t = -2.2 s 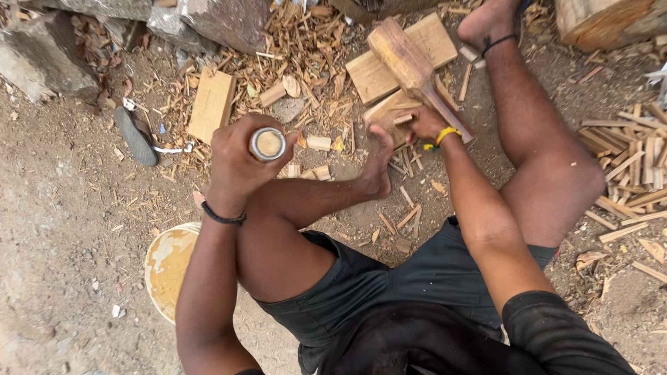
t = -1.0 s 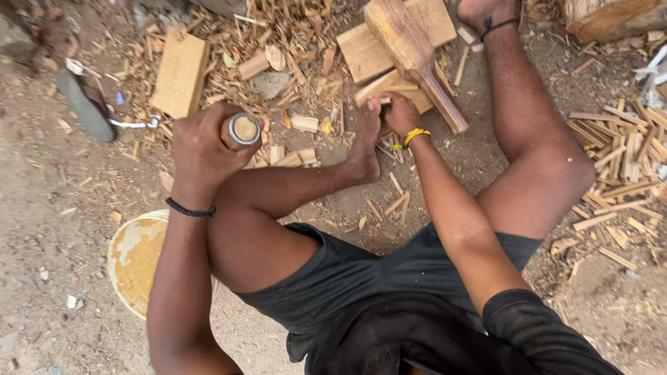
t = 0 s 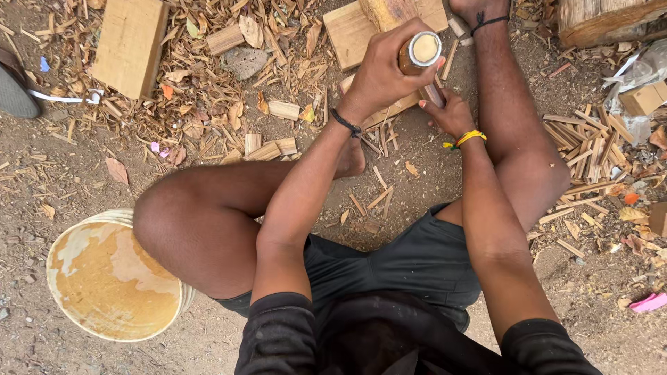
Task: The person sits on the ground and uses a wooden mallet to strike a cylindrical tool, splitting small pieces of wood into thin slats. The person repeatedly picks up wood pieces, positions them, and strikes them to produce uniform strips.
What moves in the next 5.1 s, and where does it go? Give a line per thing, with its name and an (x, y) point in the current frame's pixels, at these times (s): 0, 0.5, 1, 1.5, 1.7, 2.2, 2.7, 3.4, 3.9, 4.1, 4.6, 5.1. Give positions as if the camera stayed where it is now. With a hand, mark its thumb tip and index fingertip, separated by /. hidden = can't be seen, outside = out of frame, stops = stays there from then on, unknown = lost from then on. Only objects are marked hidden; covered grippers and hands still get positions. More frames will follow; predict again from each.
wooden-handled chisel: (420, 53) (451, 85) (433, 51) (422, 31) (434, 36) (433, 40) (424, 46) (412, 55) (403, 21) (424, 43) (408, 55) (393, 67)
wooden mallet: (398, 19) (406, 31) (451, 28) (590, 146) (624, 171) (554, 136) (477, 98) (628, 211) (622, 184) (633, 135) (486, 83) (471, 47)
left hand: (442, 64)/(430, 46) (456, 110)/(459, 82) (451, 64)/(442, 38) (451, 49)/(436, 26) (453, 53)/(440, 23) (457, 57)/(445, 29) (448, 72)/(442, 44) (441, 67)/(426, 50) (432, 42)/(421, 8) (443, 60)/(432, 38) (428, 67)/(419, 48) (420, 76)/(410, 53)
right hand: (420, 102)/(430, 94) (428, 103)/(432, 97) (450, 97)/(457, 87) (621, 116)/outside outside outside (549, 155)/(584, 146) (664, 169)/outside outside/(660, 149) (628, 125)/(638, 117) (522, 122)/(570, 109) (465, 108)/(495, 93)

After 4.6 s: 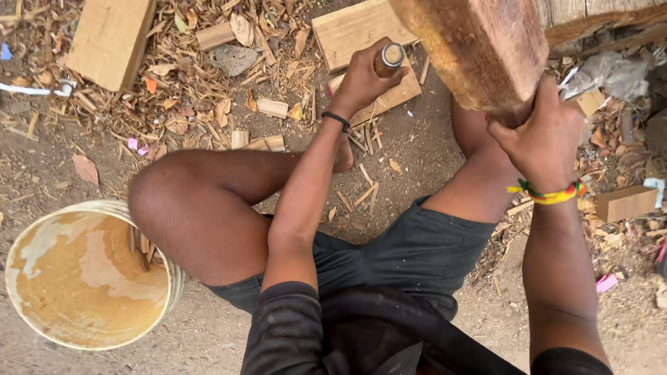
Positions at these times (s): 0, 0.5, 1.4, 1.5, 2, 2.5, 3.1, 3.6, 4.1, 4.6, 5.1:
wooden-handled chisel: (389, 59) (377, 69) (312, 36) (321, 34) (337, 47) (305, 39) (317, 36) (334, 42) (376, 53) (380, 60) (382, 44)
wooden mallet: (479, 52) (450, 45) (436, 37) (436, 37) (436, 37) (436, 37) (436, 37) (436, 37) (432, 50) (429, 56) (507, 35)
left hand: (407, 71)/(398, 53) (401, 77)/(392, 57) (348, 28)/(329, 25) (357, 36)/(338, 31) (371, 45)/(350, 40) (345, 34)/(327, 30) (350, 34)/(331, 31) (369, 39)/(353, 34) (404, 58)/(388, 47) (407, 64)/(392, 50) (407, 54)/(391, 42)
right hand: (491, 115)/(529, 102) (436, 112)/(461, 100) (396, 104)/(396, 93) (412, 89)/(412, 81) (513, 102)/(537, 82) (348, 95)/(343, 86) (347, 94)/(343, 84) (419, 78)/(438, 60) (410, 106)/(443, 91) (411, 105)/(431, 112) (464, 82)/(487, 80)

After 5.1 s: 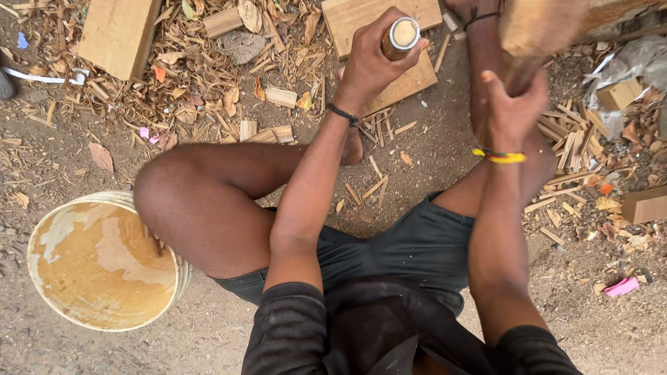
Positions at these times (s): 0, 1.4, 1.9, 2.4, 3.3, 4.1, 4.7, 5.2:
wooden-handled chisel: (401, 37) hidden (368, 52) (374, 37) (391, 47) hidden hidden hidden
wooden mallet: (537, 31) (475, 125) (493, 74) (568, 65) (597, 101) (463, 76) (460, 92) (439, 100)
left hand: (427, 47)/(411, 35) (392, 83)/(388, 65) (397, 58)/(388, 50) (408, 43)/(395, 35) (417, 59)/(402, 47) (401, 76)/(397, 53) (393, 61)/(388, 45) (383, 73)/(381, 48)
right hand: (489, 75)/(515, 73) (488, 145)/(527, 136) (471, 133)/(506, 128) (493, 125)/(510, 130) (555, 139)/(582, 131) (512, 123)/(552, 116) (516, 123)/(555, 105) (488, 125)/(526, 119)

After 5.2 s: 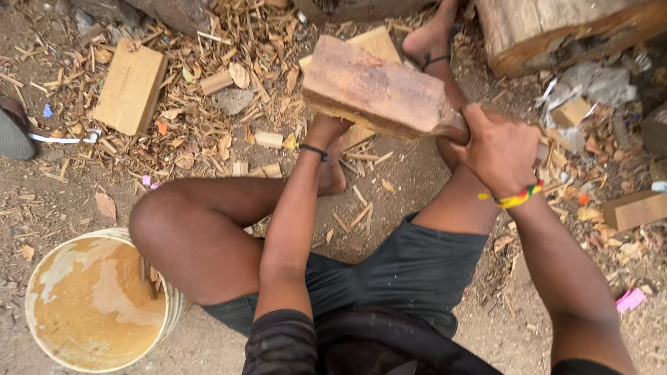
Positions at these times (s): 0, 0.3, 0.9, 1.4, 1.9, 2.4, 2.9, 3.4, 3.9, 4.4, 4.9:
wooden-handled chisel: hidden (361, 85) hidden hidden hidden hidden (311, 69) (247, 75) (259, 71) (259, 71) (276, 73)
wooden mallet: (386, 94) (420, 63) (386, 78) (389, 86) (383, 100) (397, 98) (402, 46) (409, 41) stops
left hand: (361, 107)/(357, 87) (373, 102)/(365, 90) (366, 105)/(361, 95) (359, 113)/(355, 96) (359, 112)/(353, 98) (355, 108)/(350, 92) (307, 48)/(297, 51) (255, 61)/(234, 60) (282, 58)/(271, 60) (283, 59)/(272, 59) (301, 62)/(290, 61)
right hand: (447, 129)/(474, 118) (453, 122)/(482, 110) (439, 126)/(467, 113) (440, 139)/(464, 122) (438, 142)/(462, 125) (434, 154)/(457, 134) (405, 116)/(421, 107) (346, 119)/(339, 98) (355, 154)/(359, 147) (369, 130)/(370, 119) (336, 118)/(330, 106)

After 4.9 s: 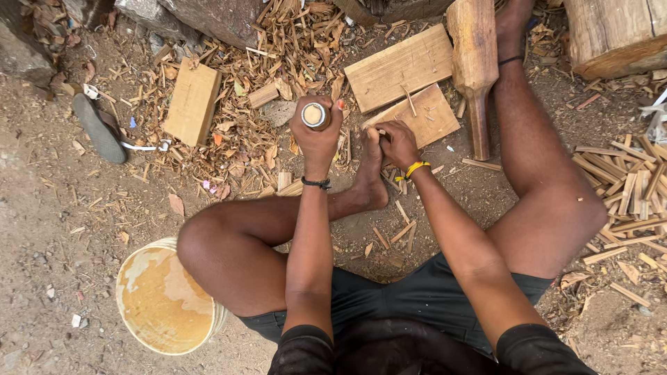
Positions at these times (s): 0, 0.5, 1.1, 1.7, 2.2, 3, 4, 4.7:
wooden-handled chisel: (315, 116) (338, 120) (356, 131) (355, 143) (441, 158) (531, 174) (536, 162) (504, 155)
small wood piece split into slats: (380, 131) (463, 145) (600, 203) hidden hidden hidden hidden hidden
left hand: (341, 103)/(329, 103) (367, 113)/(353, 114) (388, 126)/(377, 125) (392, 139)/(374, 135) unknown
right hand: (382, 138)/(376, 126) (480, 133)/(466, 128) outside/(625, 184) (605, 247)/(594, 244) (386, 200)/(416, 140) (492, 179)/(486, 176) (495, 168)/(487, 164) (465, 162)/(460, 165)

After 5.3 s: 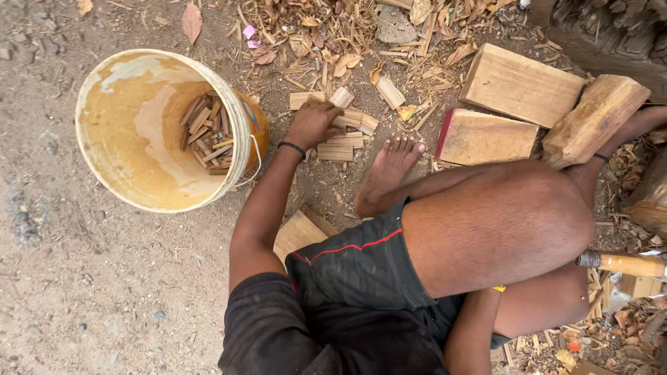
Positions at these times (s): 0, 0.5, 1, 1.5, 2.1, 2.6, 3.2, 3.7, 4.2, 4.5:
wooden-handled chisel: (620, 262) (611, 162) (603, 163) (572, 202) (616, 301) (610, 297) (610, 300) (607, 297) (606, 255) (632, 172)
small wood block: (341, 98) (355, 69) (356, 78) (412, 117) outside (509, 130) hidden hidden (547, 146) (547, 146)
left hand: (342, 131)/(339, 114) (355, 77)/(347, 57) (360, 97)/(359, 78) (410, 119)/(408, 99) outside (508, 129)/(512, 117) (491, 132)/(492, 126) (489, 141)/(498, 124) (565, 153)/(567, 118) (646, 203)/outside
right hand: (496, 222)/(496, 220) (472, 212)/(479, 208) (470, 213)/(482, 207) (495, 211)/(515, 210) (556, 262)/(570, 266) (557, 261)/(569, 262) (560, 262)/(570, 262) (562, 262)/(565, 260) (543, 232)/(558, 230) (557, 191)/(570, 181)

